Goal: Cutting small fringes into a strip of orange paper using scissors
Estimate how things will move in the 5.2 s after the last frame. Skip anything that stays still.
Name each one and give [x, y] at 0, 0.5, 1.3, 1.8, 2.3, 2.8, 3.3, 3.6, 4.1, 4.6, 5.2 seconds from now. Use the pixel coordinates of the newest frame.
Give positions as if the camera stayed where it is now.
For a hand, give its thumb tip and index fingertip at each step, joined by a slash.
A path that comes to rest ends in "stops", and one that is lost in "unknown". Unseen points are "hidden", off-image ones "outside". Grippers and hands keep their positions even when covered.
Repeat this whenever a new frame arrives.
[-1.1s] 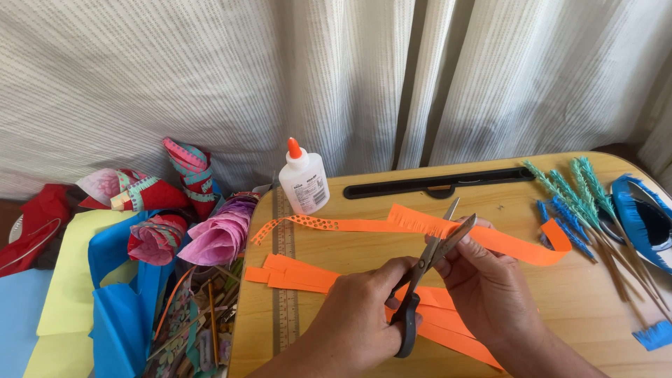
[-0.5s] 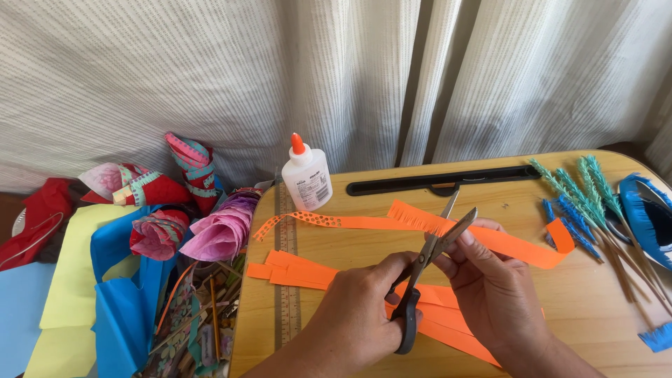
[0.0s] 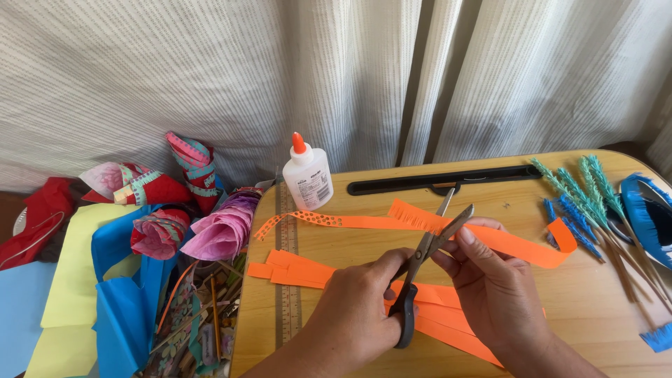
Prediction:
right hand: [463, 233]/[458, 237] [470, 228]/[467, 228] [471, 224]/[468, 226] [466, 229]/[466, 228] [461, 233]/[459, 234] stops

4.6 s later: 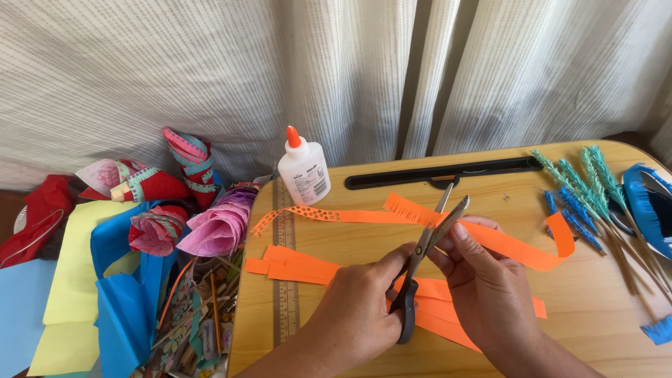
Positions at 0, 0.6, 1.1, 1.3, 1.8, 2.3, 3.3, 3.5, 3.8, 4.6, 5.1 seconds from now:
black-handled scissors: [418, 253] [418, 253] [417, 253] [418, 253] [418, 252] [411, 253] [403, 247] [405, 248] [417, 260] stops
fringed orange paper strip: [486, 235] [486, 235] [485, 235] [486, 234] [487, 235] [493, 229] [489, 228] [493, 225] [497, 219] [490, 228] [487, 229]
left hand: [393, 307]/[428, 258] [391, 305]/[427, 255] [392, 304]/[426, 254] [394, 304]/[426, 253] [395, 300]/[426, 253] [404, 309]/[425, 251] [403, 301]/[416, 246] [402, 303]/[420, 243] [399, 314]/[432, 261] stops
right hand: [458, 231]/[456, 230] [458, 231]/[454, 231] [458, 231]/[455, 228] [459, 230]/[455, 230] [460, 230]/[457, 233] [467, 224]/[469, 226] [471, 229]/[462, 240] [469, 226]/[462, 235] [474, 219]/[462, 229] [465, 229]/[449, 230] [462, 229]/[454, 230]

